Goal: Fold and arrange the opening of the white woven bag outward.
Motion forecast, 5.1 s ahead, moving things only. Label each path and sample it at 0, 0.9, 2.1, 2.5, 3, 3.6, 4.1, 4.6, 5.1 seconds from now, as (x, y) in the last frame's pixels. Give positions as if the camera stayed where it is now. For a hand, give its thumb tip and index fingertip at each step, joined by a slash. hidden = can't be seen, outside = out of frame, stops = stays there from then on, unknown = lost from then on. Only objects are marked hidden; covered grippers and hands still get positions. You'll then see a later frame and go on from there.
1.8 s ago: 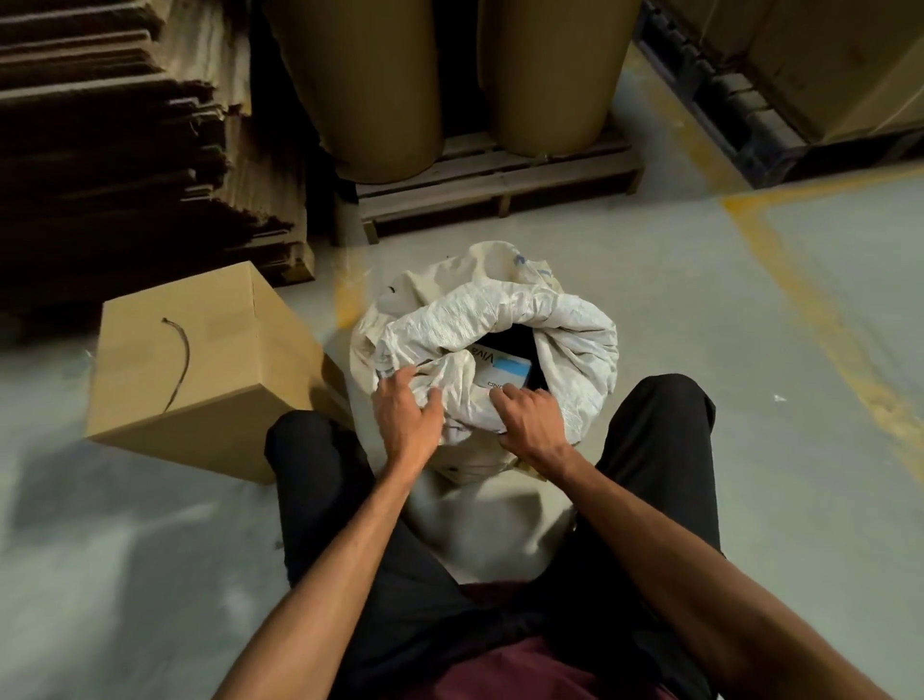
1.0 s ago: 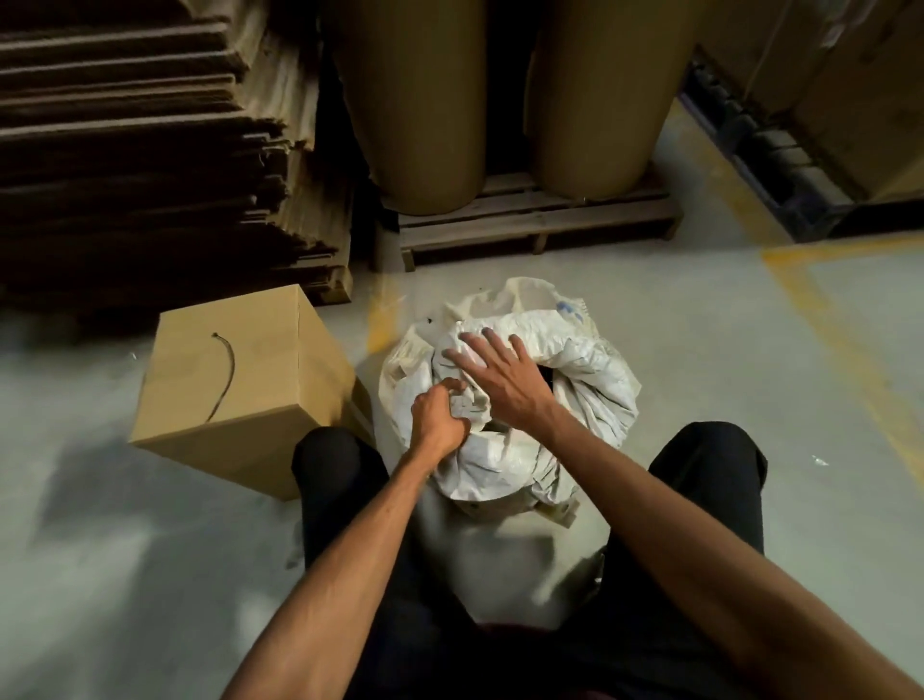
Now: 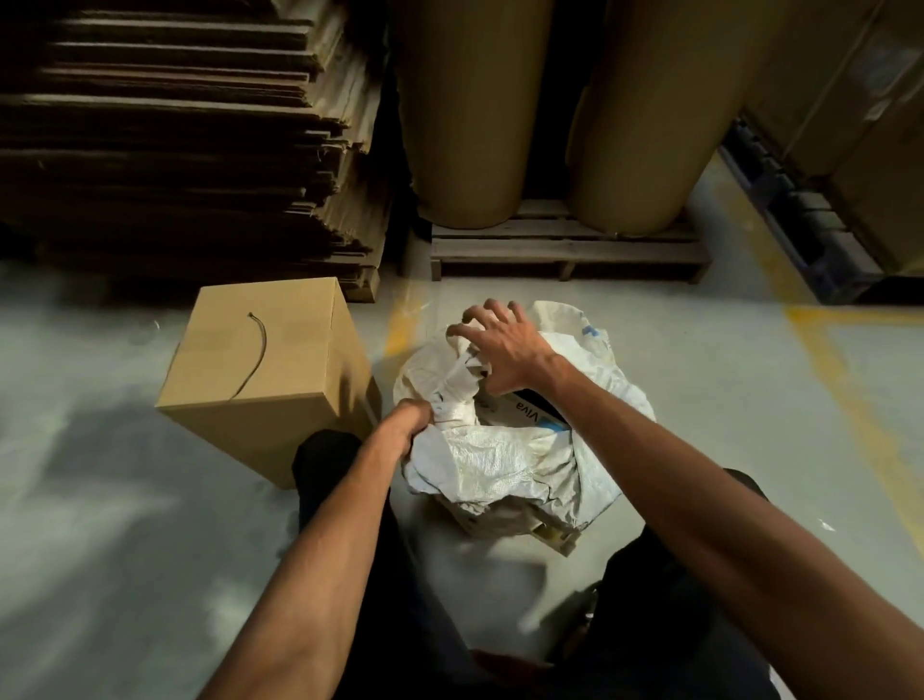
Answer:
white woven bag: (523, 419) (520, 428) (534, 426) (552, 419) (539, 417) (539, 429) (539, 403) (537, 398) (537, 389)
left hand: (435, 415)/(438, 420) (430, 376)/(419, 370) (427, 374)/(444, 320) (429, 391)/(446, 375) (489, 420)/(450, 342) (458, 427)/(439, 346) (477, 401)/(449, 330) (477, 385)/(455, 322) (495, 353)/(490, 338)
right hand: (482, 382)/(456, 332) (528, 400)/(554, 352) (651, 457)/(651, 418) (683, 398)/(664, 373) (617, 447)/(676, 374) (637, 454)/(687, 374) (612, 426)/(659, 349) (606, 402)/(649, 337) (576, 401)/(586, 364)

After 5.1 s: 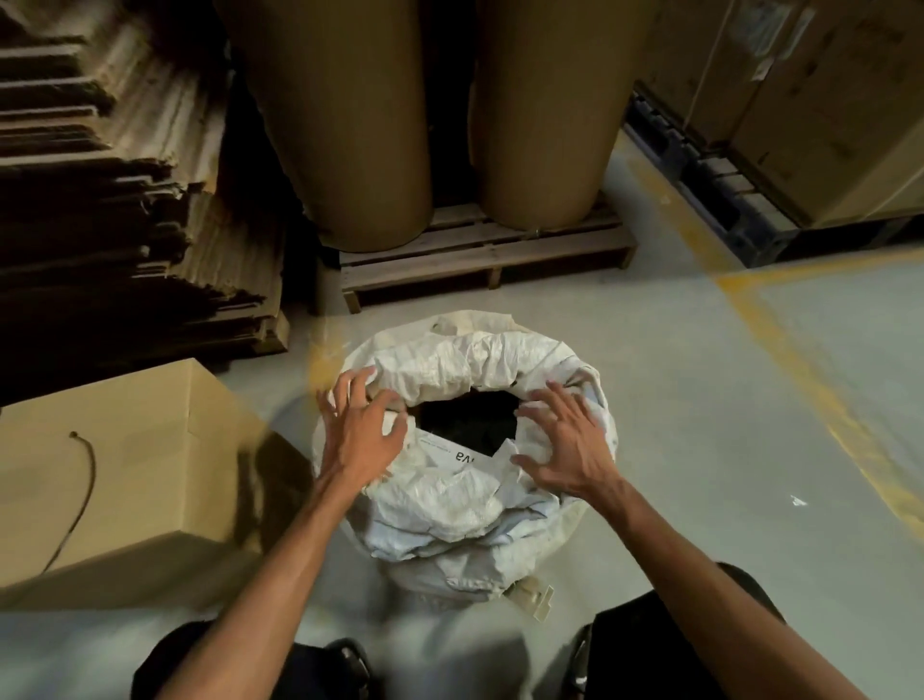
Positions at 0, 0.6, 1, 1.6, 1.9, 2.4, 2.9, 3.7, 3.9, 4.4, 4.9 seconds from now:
white woven bag: (465, 453) (469, 462) (468, 461) (474, 433) (466, 447) (461, 421) (460, 438) stops
left hand: (406, 419)/(398, 400) (460, 489)/(462, 491) (469, 480)/(476, 477) (429, 386)/(409, 312) (427, 404)/(408, 336) (371, 382)/(375, 304) (458, 443)/(444, 414) (409, 393)/(398, 325) (436, 412)/(420, 366) (464, 586)/(464, 555) (438, 558)/(416, 513)
right hand: (512, 459)/(517, 408) (516, 517)/(502, 477) (486, 517)/(493, 505) (520, 412)/(523, 330) (513, 444)/(522, 367) (536, 400)/(544, 323) (466, 445)/(484, 385) (506, 399)/(534, 347) (484, 420)/(496, 391) (476, 561)/(481, 524) (482, 542)/(501, 495)

